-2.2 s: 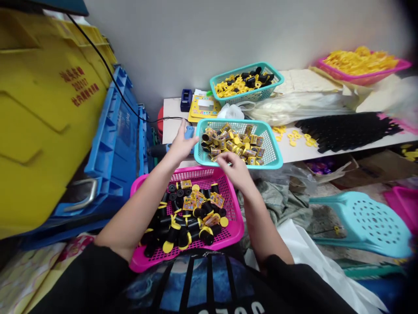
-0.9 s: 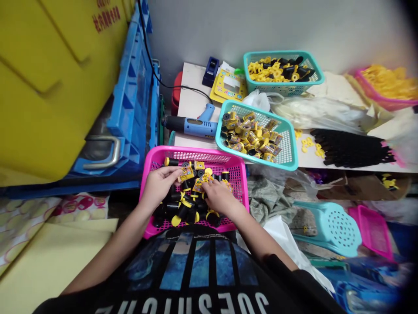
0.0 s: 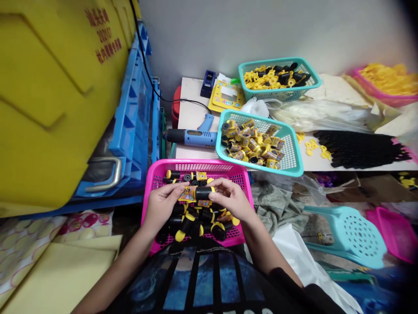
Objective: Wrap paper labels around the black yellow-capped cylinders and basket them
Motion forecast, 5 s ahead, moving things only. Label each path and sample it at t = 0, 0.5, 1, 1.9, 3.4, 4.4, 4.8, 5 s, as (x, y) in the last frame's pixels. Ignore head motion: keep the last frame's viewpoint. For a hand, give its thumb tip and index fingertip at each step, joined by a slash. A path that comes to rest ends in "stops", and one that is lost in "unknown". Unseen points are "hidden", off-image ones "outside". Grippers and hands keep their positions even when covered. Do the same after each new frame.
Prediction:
yellow printed label sleeve: (189, 194) (189, 191) (189, 188) (196, 194) (231, 166) hidden hidden hidden
black cylinder with yellow cap: (204, 193) (202, 193) (207, 190) (198, 193) (231, 166) hidden hidden hidden
yellow printed label sleeve: hidden hidden hidden hidden (209, 200) (201, 200) (192, 197) (190, 191)
left hand: (184, 186)/(187, 183) (183, 183)/(186, 180) (183, 178)/(186, 177) (200, 197)/(200, 188) (199, 191)/(201, 177) unknown
right hand: (208, 196)/(208, 189) (205, 191)/(207, 192) (213, 189)/(211, 189) (203, 201)/(205, 187) (238, 169)/(239, 160) (204, 194)/(206, 193) (193, 200)/(194, 200) (190, 193)/(192, 185)

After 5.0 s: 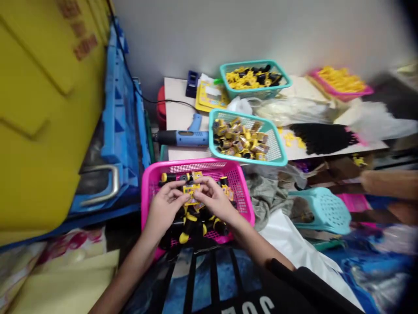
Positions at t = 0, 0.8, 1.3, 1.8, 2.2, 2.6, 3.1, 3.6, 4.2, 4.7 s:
yellow printed label sleeve: (191, 192) (190, 187) (191, 188) (195, 190) (194, 194) (196, 198) (234, 144) hidden hidden hidden
black cylinder with yellow cap: hidden (210, 179) (215, 177) (206, 187) (202, 191) (202, 196) (236, 145) hidden hidden hidden
black cylinder with yellow cap: hidden hidden hidden hidden hidden (230, 179) (230, 179) (223, 182) (239, 171) (247, 181)
left hand: (191, 194)/(185, 183) (189, 184)/(187, 182) (191, 186)/(188, 183) (195, 189)/(193, 184) (204, 195)/(201, 185) (210, 199)/(208, 189) (205, 185)/(198, 172) (199, 184)/(196, 181) (224, 196)/(225, 196) (223, 190)/(225, 187)
right hand: (194, 193)/(194, 185) (206, 178)/(210, 175) (219, 179)/(215, 171) (210, 191)/(207, 180) (212, 184)/(204, 178) (210, 188)/(197, 187) (231, 158)/(234, 143) (225, 180)/(221, 178) (238, 173)/(236, 164) (254, 182)/(249, 176)

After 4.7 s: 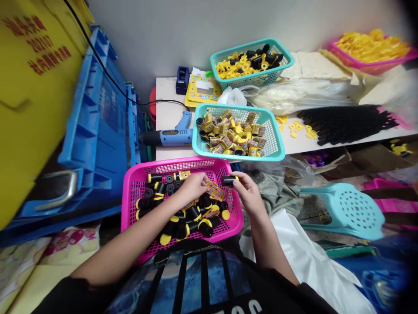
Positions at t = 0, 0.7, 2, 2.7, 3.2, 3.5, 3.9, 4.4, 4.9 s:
black cylinder with yellow cap: (229, 181) (216, 190) (198, 192) (197, 198) (193, 204) (191, 181) hidden hidden hidden
yellow printed label sleeve: (210, 186) (198, 188) (187, 193) (190, 199) (187, 204) (186, 182) hidden hidden hidden
left hand: (207, 189)/(209, 186) (203, 197)/(201, 182) (198, 196)/(197, 185) (202, 205)/(201, 192) (199, 208)/(200, 196) (192, 192)/(192, 174) (177, 190)/(181, 179) (187, 200)/(194, 197) (188, 201)/(195, 198)
right hand: (233, 181)/(230, 174) (200, 190)/(208, 195) (202, 195)/(199, 179) (204, 195)/(190, 189) (198, 201)/(188, 191) (194, 185)/(197, 175) (240, 137)/(251, 124) (209, 187)/(209, 181) (216, 186)/(214, 183)

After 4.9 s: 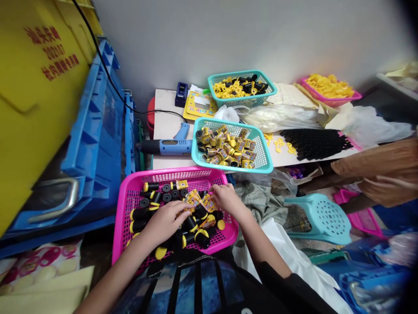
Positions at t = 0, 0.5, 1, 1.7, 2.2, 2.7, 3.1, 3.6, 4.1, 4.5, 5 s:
yellow printed label sleeve: (193, 199) (193, 199) (193, 199) (188, 195) (186, 198) (185, 203) (179, 201) (183, 198) (180, 207) (183, 208) (198, 164)
black cylinder with yellow cap: hidden hidden hidden (198, 216) (197, 212) (198, 197) (197, 199) (191, 197) (185, 206) (186, 208) (200, 165)
left hand: (189, 211)/(195, 208) (189, 210)/(195, 208) (189, 210)/(195, 208) (192, 199)/(185, 182) (184, 199)/(181, 193) (184, 203)/(182, 201) (178, 195)/(180, 194) (185, 202)/(184, 193) (191, 212)/(190, 201) (195, 211)/(194, 203) (186, 184)/(183, 169)
right hand: (213, 195)/(211, 193) (207, 201)/(209, 202) (208, 205)/(209, 209) (191, 192)/(194, 182) (196, 217)/(200, 211) (202, 202)/(200, 191) (202, 201)/(200, 194) (191, 206)/(194, 189) (194, 200)/(180, 196) (195, 203)/(183, 199) (202, 175)/(204, 158)

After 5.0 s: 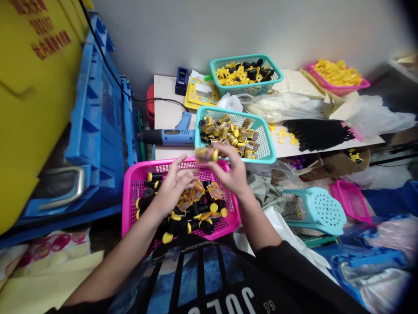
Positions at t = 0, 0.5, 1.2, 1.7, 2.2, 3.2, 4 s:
yellow printed label sleeve: hidden (212, 190) (210, 190) (197, 189) (194, 189) (184, 192) (183, 187)
black cylinder with yellow cap: hidden hidden hidden hidden hidden (201, 197) (202, 182)
left hand: (193, 173)/(188, 159) (182, 183)/(183, 181) (190, 187)/(191, 186) (203, 194)/(197, 177) (197, 192)/(190, 176) (186, 190)/(183, 183) (182, 187)/(181, 182)
right hand: (208, 165)/(210, 148) (212, 196)/(215, 203) (209, 197)/(209, 201) (201, 197)/(196, 190) (199, 181)/(200, 173) (197, 197)/(193, 192) (204, 189)/(204, 177)

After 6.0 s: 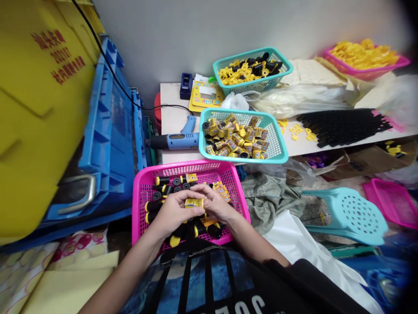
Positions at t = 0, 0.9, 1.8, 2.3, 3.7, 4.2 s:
yellow printed label sleeve: hidden (217, 189) (199, 196) (181, 182) (190, 191) (184, 195)
black cylinder with yellow cap: hidden hidden hidden hidden (201, 189) (193, 192)
left hand: (206, 210)/(202, 199) (182, 184)/(183, 182) (197, 192)/(191, 180) (183, 184)/(180, 182) (186, 189)/(189, 185) (195, 199)/(192, 187)
right hand: (202, 202)/(190, 191) (215, 200)/(220, 197) (199, 203)/(200, 189) (203, 180)/(207, 172) (203, 191)/(201, 181) (195, 201)/(195, 185)

